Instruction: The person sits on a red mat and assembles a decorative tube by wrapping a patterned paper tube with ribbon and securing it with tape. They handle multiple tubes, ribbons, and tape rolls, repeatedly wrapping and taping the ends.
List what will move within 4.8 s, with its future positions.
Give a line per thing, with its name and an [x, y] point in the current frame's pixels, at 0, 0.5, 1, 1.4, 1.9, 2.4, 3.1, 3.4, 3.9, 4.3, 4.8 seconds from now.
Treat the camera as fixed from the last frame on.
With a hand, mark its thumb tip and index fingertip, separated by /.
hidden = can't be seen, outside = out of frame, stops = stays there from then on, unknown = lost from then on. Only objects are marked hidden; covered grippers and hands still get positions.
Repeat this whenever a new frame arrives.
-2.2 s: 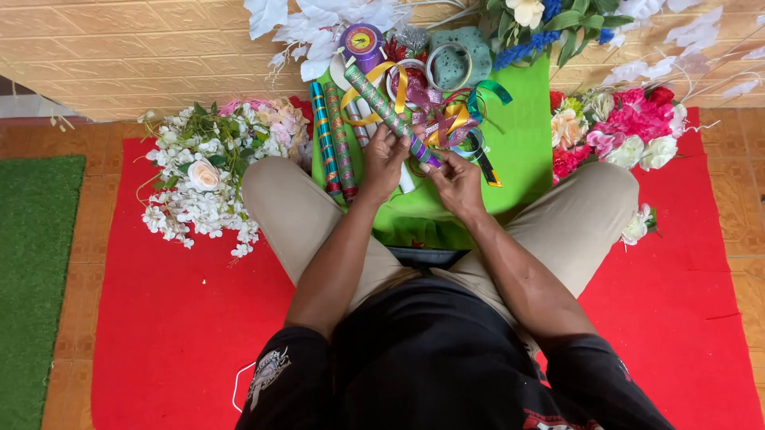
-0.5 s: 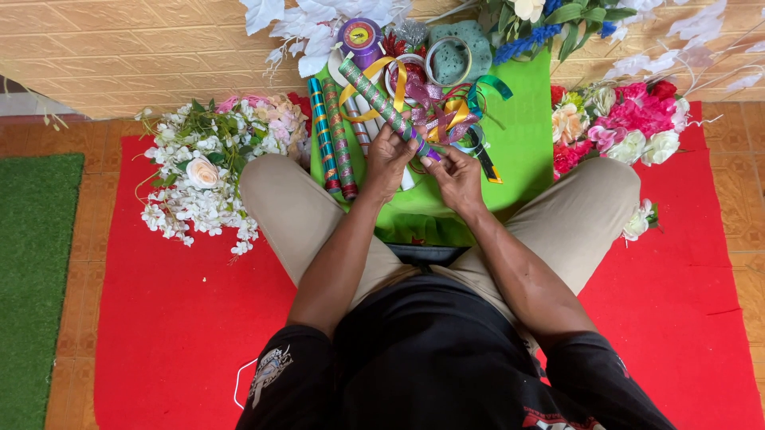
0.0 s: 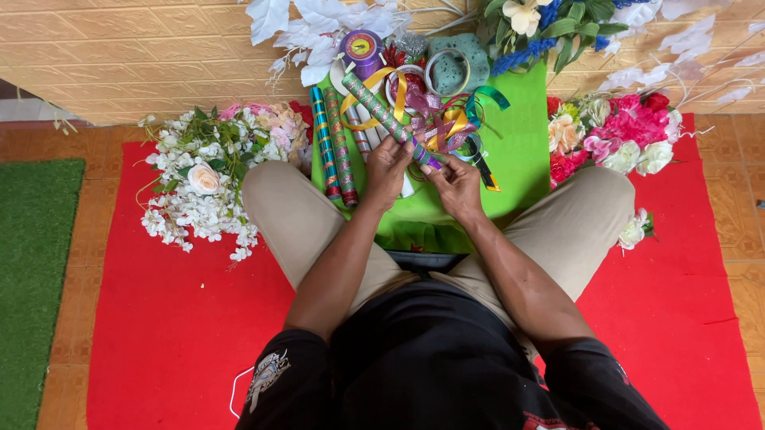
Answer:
left hand: [414, 142]/[415, 128] [401, 138]/[409, 134] [394, 135]/[401, 129] [395, 135]/[400, 134] [396, 137]/[401, 132] [399, 138]/[405, 129] [398, 137]/[406, 128] [402, 139]/[406, 126] [403, 139]/[403, 124] [400, 139]/[406, 123] [403, 138]/[408, 128]

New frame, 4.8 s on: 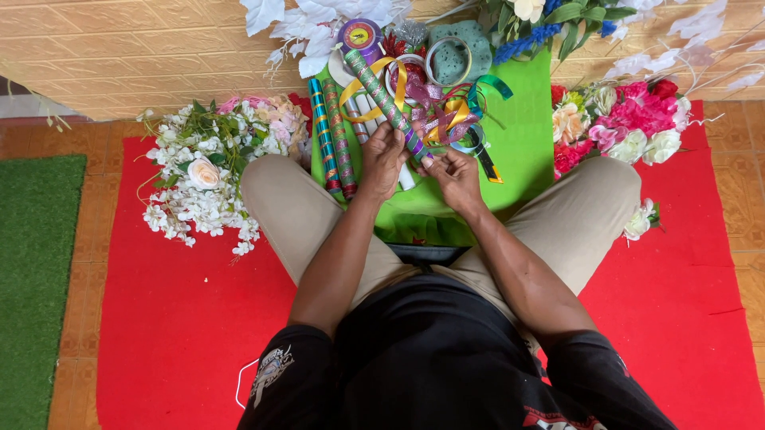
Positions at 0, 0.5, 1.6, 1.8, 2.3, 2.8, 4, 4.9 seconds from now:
left hand: [403, 129]/[408, 119] [401, 128]/[404, 119] [395, 125]/[389, 127] [395, 127]/[387, 127] [401, 127]/[392, 129] [409, 129]/[391, 130] [400, 131]/[398, 126] [403, 136]/[394, 121]
right hand: [423, 160]/[422, 156] [439, 149]/[430, 156] [433, 152]/[427, 160] [420, 171]/[413, 181] [433, 152]/[429, 160] [431, 150]/[428, 159] [430, 156]/[429, 144] [433, 155]/[428, 148]

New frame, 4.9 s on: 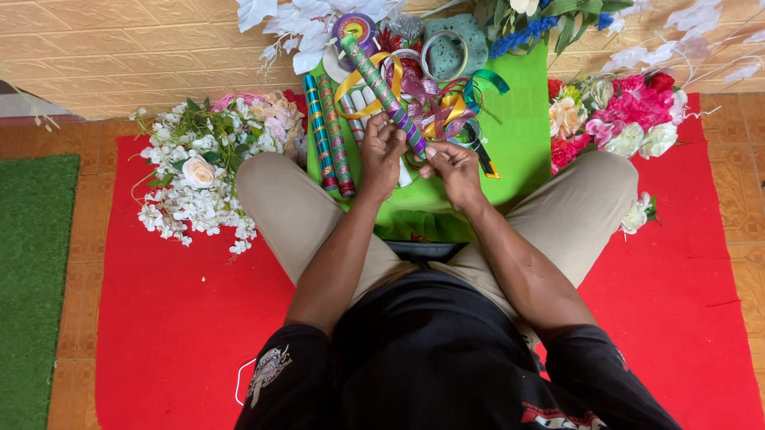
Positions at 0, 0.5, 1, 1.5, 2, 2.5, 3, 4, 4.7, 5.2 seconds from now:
green and purple ribbon-wrapped tube: [384, 97] [391, 95] [388, 98] [396, 96] [388, 96] [380, 102] [369, 119] [369, 125] [365, 127] [384, 182]
left hand: [399, 132]/[390, 116] [405, 134]/[389, 117] [412, 134]/[407, 121] [419, 141]/[411, 120] [417, 138]/[399, 120] [421, 139]/[405, 131] [422, 130]/[400, 122] [431, 139]/[412, 129] [419, 138]/[417, 140] [412, 137]/[435, 158]
right hand: [429, 150]/[425, 144] [429, 150]/[422, 148] [430, 149]/[422, 148] [433, 145]/[419, 154] [427, 149]/[421, 151] [428, 149]/[427, 147] [419, 158]/[422, 144] [436, 144]/[431, 146] [422, 153]/[422, 144] [460, 163]/[456, 155]

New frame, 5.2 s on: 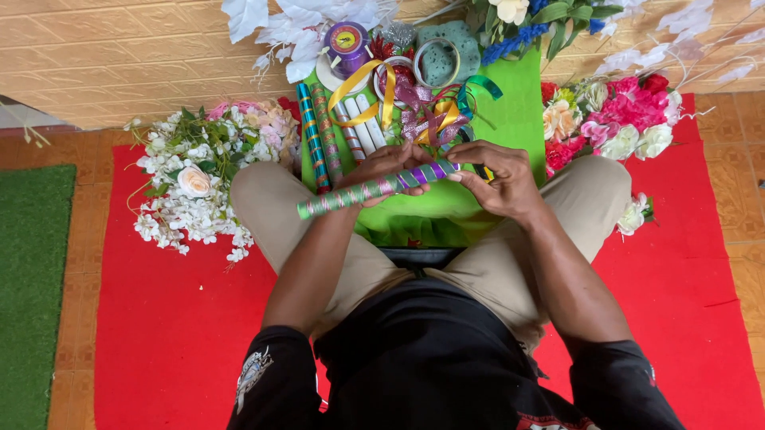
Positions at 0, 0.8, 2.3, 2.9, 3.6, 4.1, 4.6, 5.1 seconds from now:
green and purple ribbon-wrapped tube: [379, 189] [419, 215] [434, 76] [359, 95] [348, 110] [355, 124] [399, 137] [406, 137]
left hand: [406, 143]/[430, 163] [443, 152]/[453, 143] [398, 41]/[402, 5] [332, 51]/[329, 31] [313, 49]/[302, 45] [327, 63]/[318, 64] [382, 80]/[374, 80] [389, 83]/[384, 87]
right hand: [454, 169]/[449, 161] [454, 164]/[457, 107] [443, 107]/[448, 75] [480, 79]/[479, 68] [459, 94]/[462, 86] [439, 121]/[434, 109] [427, 124]/[414, 117] [412, 152]/[408, 127]

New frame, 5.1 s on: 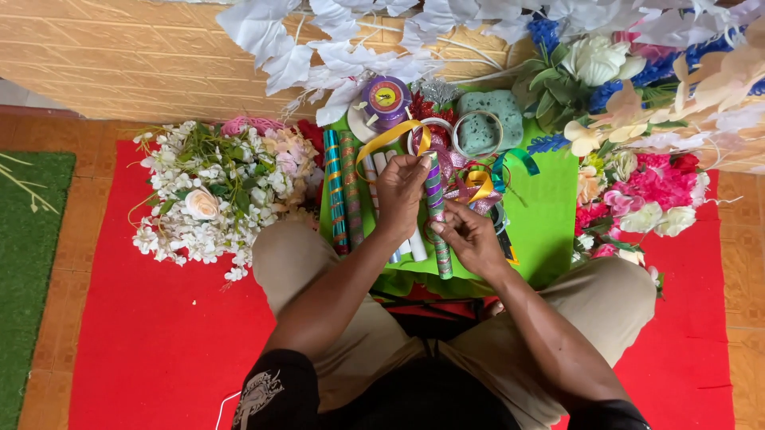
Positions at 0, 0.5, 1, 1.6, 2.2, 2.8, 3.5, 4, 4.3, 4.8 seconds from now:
green and purple ribbon-wrapped tube: [438, 215] [437, 213] [441, 207] [441, 208] [445, 212] [441, 217] [412, 219] [409, 220] stops
small piece of tape: hidden hidden hidden [361, 105] [361, 105] [361, 105] [361, 105] [358, 106] [368, 108] [387, 111]
left hand: [428, 161]/[422, 161] [426, 164]/[419, 161] [421, 160]/[422, 156] [422, 162]/[419, 153] [415, 166]/[420, 153] [426, 160]/[430, 153] [398, 156]/[407, 161] [399, 158]/[407, 166] [397, 157]/[406, 164] [393, 155]/[400, 162]
right hand: [441, 228]/[439, 201] [437, 226]/[438, 199] [440, 221]/[443, 194] [444, 223]/[443, 194] [449, 223]/[440, 196] [442, 226]/[433, 200] [402, 121]/[396, 115] [359, 111]/[361, 101] [361, 112]/[364, 103] [365, 104]/[365, 100]

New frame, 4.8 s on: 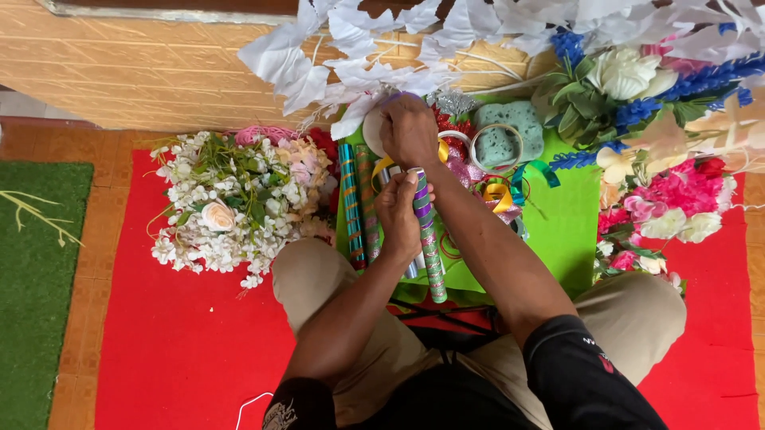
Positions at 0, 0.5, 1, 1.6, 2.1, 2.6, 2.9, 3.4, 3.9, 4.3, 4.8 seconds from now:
green and purple ribbon-wrapped tube: [428, 235] [431, 228] [443, 236] [451, 243] [446, 236] [460, 248] stops
small piece of tape: [407, 128] [432, 133] [493, 196] [498, 203] [490, 209] hidden hidden hidden hidden hidden hidden
left hand: [414, 174]/[421, 180] [415, 167]/[423, 172] [445, 181]/[449, 182] [455, 190]/[457, 192] [447, 188]/[450, 186] [466, 198]/[466, 193] [470, 201]/[468, 194] [470, 202]/[469, 195] [468, 201]/[467, 192] [471, 203]/[470, 196] [464, 199]/[464, 193]
right hand: [383, 119]/[383, 114] [436, 135]/[434, 132] [488, 192]/[496, 194] [497, 202]/[507, 203] [489, 210]/[490, 206] [490, 220]/[486, 220] stops

